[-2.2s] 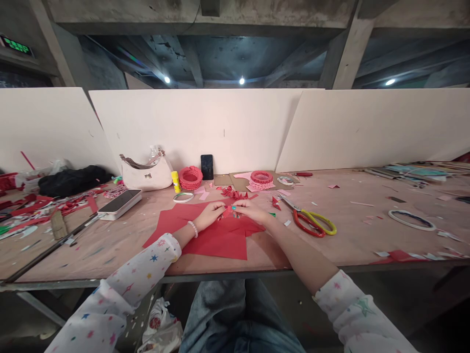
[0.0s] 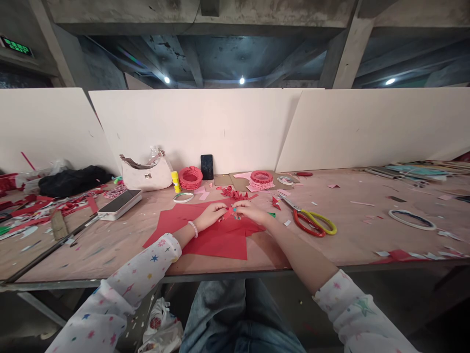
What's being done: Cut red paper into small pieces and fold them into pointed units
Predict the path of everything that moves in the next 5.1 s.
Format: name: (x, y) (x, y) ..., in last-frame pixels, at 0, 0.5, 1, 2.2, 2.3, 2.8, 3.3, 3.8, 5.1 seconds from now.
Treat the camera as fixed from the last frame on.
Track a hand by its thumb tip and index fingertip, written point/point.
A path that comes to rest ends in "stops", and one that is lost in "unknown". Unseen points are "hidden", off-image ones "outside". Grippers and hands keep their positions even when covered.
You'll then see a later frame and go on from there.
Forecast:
right hand: (235, 211)/(233, 214) (235, 210)/(232, 208) (234, 211)/(231, 210) (233, 212)/(232, 211) (233, 213)/(233, 212) (232, 213)/(231, 210) (232, 211)/(230, 210) (232, 208)/(230, 205) (233, 208)/(230, 203)

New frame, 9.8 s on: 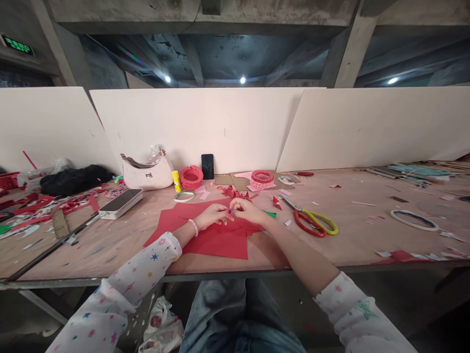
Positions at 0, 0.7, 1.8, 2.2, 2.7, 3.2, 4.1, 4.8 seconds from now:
small folded red paper piece: (230, 212) (229, 212) (231, 212) (232, 212) (246, 199) hidden hidden hidden
green utility knife: (269, 214) (268, 214) (269, 214) (272, 213) (246, 209) (270, 214) hidden (272, 214)
left hand: (232, 211)/(233, 216) (230, 216)/(232, 221) (228, 214)/(228, 221) (230, 215)/(230, 223) (230, 220)/(231, 216) (230, 223)/(235, 211) (228, 212)/(229, 211) (231, 211)/(234, 209)
right hand: (234, 213)/(231, 210) (231, 211)/(230, 210) (233, 211)/(233, 212) (234, 212)/(233, 213) (241, 202)/(244, 185) (237, 212)/(230, 205) (235, 207)/(232, 207) (233, 214)/(232, 210)

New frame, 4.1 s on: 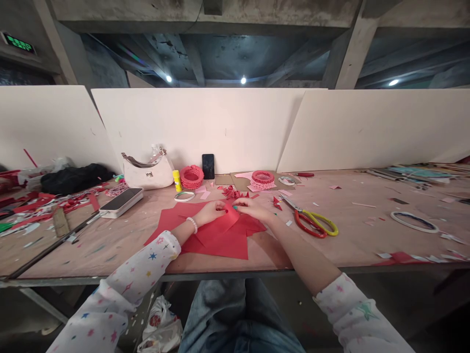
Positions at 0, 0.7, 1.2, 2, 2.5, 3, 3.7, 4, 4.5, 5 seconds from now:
green utility knife: hidden (272, 214) (273, 214) (273, 214) (274, 214) (274, 214) (270, 214) (272, 214) (273, 214) (245, 209)
right hand: (236, 207)/(232, 207) (233, 214)/(232, 210) (235, 206)/(233, 206) (235, 206)/(233, 207) (237, 206)/(233, 206) (236, 206)/(233, 206) (237, 201)/(234, 204) (238, 203)/(234, 204) (236, 204)/(234, 206) (245, 207)/(243, 204)

